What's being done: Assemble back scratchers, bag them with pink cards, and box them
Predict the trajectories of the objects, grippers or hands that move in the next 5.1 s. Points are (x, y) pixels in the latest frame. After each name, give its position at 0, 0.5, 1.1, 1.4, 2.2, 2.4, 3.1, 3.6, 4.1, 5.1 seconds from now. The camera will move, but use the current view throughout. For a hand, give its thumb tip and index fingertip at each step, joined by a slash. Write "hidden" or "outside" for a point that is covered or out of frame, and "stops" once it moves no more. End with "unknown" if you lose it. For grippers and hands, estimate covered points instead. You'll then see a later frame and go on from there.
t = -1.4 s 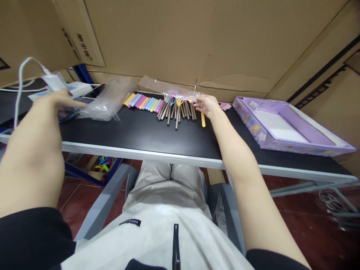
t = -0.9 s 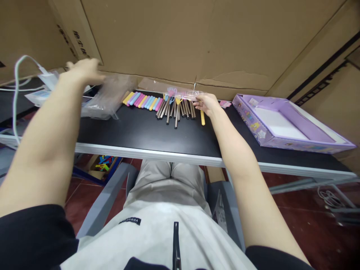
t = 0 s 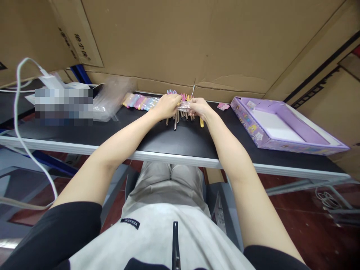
clear plastic sleeve bag: (157, 103) (157, 103) (152, 102) (152, 101) (147, 99) (145, 97) (146, 102) (148, 103) (151, 104) (150, 87)
yellow back scratcher with handle: (200, 112) (200, 112) (204, 111) (205, 94) (203, 109) (203, 110) (202, 108) (201, 107) (193, 104) (177, 100)
left hand: (175, 106)/(179, 102) (171, 105)/(175, 103) (164, 105)/(169, 103) (164, 106)/(170, 102) (164, 108)/(167, 104) (165, 107)/(167, 102) (171, 113)/(169, 101) (172, 112)/(171, 104) (175, 114)/(174, 107) (165, 100)/(171, 92)
right hand: (180, 105)/(187, 106) (182, 101)/(189, 103) (205, 116)/(205, 113) (213, 102)/(217, 99) (209, 114)/(216, 111) (210, 113)/(217, 111) unknown

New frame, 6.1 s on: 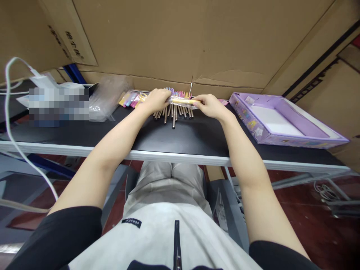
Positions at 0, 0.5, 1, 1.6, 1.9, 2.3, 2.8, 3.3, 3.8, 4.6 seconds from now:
clear plastic sleeve bag: (161, 99) (161, 97) (161, 93) (170, 95) (168, 95) (165, 94) (172, 89) (169, 104) (166, 105) (165, 108)
yellow back scratcher with handle: (166, 100) (164, 99) (163, 95) (170, 95) (168, 94) (165, 94) (171, 91) (167, 104) (164, 105) (163, 108)
left hand: (166, 102)/(169, 101) (165, 100)/(169, 100) (165, 96)/(166, 90) (169, 102)/(176, 95) (167, 96)/(174, 91) (167, 97)/(169, 89) (169, 99)/(174, 85) (166, 108)/(170, 106) (161, 107)/(166, 101) (161, 111)/(166, 100)
right hand: (189, 104)/(189, 105) (185, 107)/(193, 108) (175, 114)/(182, 116) (170, 115)/(176, 117) (169, 115)/(171, 117) (168, 120)/(165, 117) (181, 98)/(183, 108) (193, 103)/(194, 106) (202, 105)/(201, 109) (225, 103)/(224, 104)

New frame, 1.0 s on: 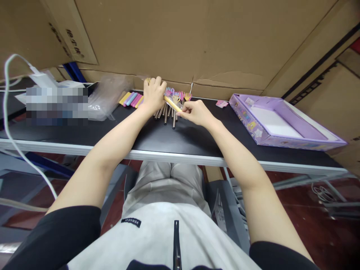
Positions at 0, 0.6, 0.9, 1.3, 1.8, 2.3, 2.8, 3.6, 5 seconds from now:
clear plastic sleeve bag: (161, 93) (171, 95) (168, 95) (166, 94) (173, 89) (169, 104) (166, 105) (166, 108) (165, 108)
yellow back scratcher with handle: (163, 95) (171, 95) (168, 94) (166, 94) (172, 91) (168, 104) (165, 105) stops
left hand: (165, 96)/(166, 90) (169, 102)/(176, 95) (168, 96)/(174, 91) (167, 97)/(170, 89) (170, 98)/(175, 85) (166, 108)/(171, 106) (161, 107)/(167, 101) (161, 111)/(166, 100) (162, 110)/(167, 99)
right hand: (176, 114)/(183, 116) (170, 115)/(176, 117) (169, 115)/(172, 117) (168, 120)/(166, 117) (181, 98)/(184, 108) (194, 103)/(194, 107) (202, 106)/(201, 109) (225, 104)/(224, 105) unknown

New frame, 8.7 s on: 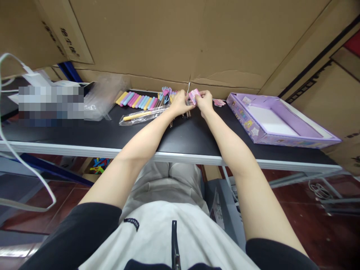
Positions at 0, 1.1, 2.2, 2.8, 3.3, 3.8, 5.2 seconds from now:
clear plastic sleeve bag: (155, 113) (155, 113) (159, 111) (170, 102) (156, 82) (157, 83) (167, 81)
yellow back scratcher with handle: (153, 113) (153, 113) (157, 110) (169, 103) (156, 86) (158, 88) (166, 81)
small pink card: (193, 96) (191, 96) (191, 97) (192, 88) (134, 48) (125, 69) (131, 75)
left hand: (192, 108)/(188, 98) (196, 106)/(189, 98) (193, 107)/(187, 94) (174, 102)/(175, 98) (151, 77)/(146, 72) (142, 76)/(142, 77) (149, 73)/(149, 76)

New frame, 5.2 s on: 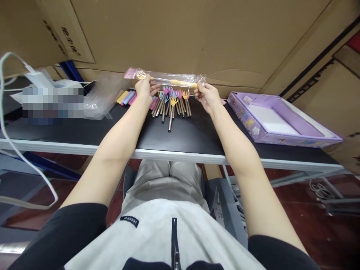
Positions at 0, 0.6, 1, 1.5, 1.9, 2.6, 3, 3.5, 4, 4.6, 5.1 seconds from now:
clear plastic sleeve bag: (168, 79) (164, 85) (163, 90) (165, 91) (163, 88) (264, 87) (274, 116) (277, 118) (280, 120) stops
yellow back scratcher with handle: (166, 80) (165, 88) (165, 93) (168, 94) (165, 90) (266, 88) (275, 116) (278, 119) (282, 121) stops
small pink card: (132, 73) (130, 77) (138, 78) (145, 78) (145, 78) (243, 76) (253, 103) (261, 104) (268, 105) stops
yellow claw back scratcher with metal shaft: (172, 114) (172, 114) (172, 114) (172, 114) (172, 114) (172, 114) (172, 114) (172, 114) (172, 114) (172, 114) (176, 108)
left hand: (150, 72)/(150, 75) (151, 79)/(147, 77) (157, 85)/(155, 83) (161, 89)/(161, 86) (161, 88)/(162, 86) (168, 84)/(168, 87) (168, 89)/(168, 89) (168, 89)/(167, 87) (157, 82)/(156, 81) (151, 78)/(150, 76) (150, 103)/(150, 98)
right hand: (193, 76)/(199, 88) (190, 86)/(195, 83) (175, 96)/(182, 83) (175, 106)/(177, 89) (174, 102)/(174, 88) (267, 97)/(274, 86) (277, 121)/(279, 113) unknown

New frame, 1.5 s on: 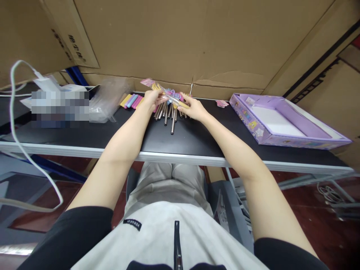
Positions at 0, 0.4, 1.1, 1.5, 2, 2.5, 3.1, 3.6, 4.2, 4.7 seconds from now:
clear plastic sleeve bag: (168, 94) (165, 91) (267, 88) (277, 117) (281, 119) (284, 121) stops
yellow back scratcher with handle: (170, 97) (168, 94) (268, 89) (278, 118) (282, 120) (286, 122) stops
small pink card: (147, 83) (148, 82) (244, 78) (256, 105) (263, 106) (271, 107) stops
yellow claw back scratcher with metal shaft: (174, 118) (174, 118) (174, 118) (174, 118) (174, 118) (174, 118) (174, 118) (179, 111) (184, 104) (199, 91)
yellow handle grip: hidden hidden hidden hidden hidden hidden hidden hidden (152, 102) (158, 95)
left hand: (163, 92)/(163, 89) (163, 91)/(164, 89) (170, 87)/(170, 90) (170, 92)/(170, 92) (170, 92)/(169, 90) (160, 85)/(158, 84) (154, 81)/(152, 79) (152, 105)/(152, 101) (149, 112)/(149, 106) (158, 98)/(158, 104)
right hand: (177, 108)/(179, 92) (176, 104)/(175, 91) (270, 98)/(277, 87) (280, 123)/(283, 114) unknown

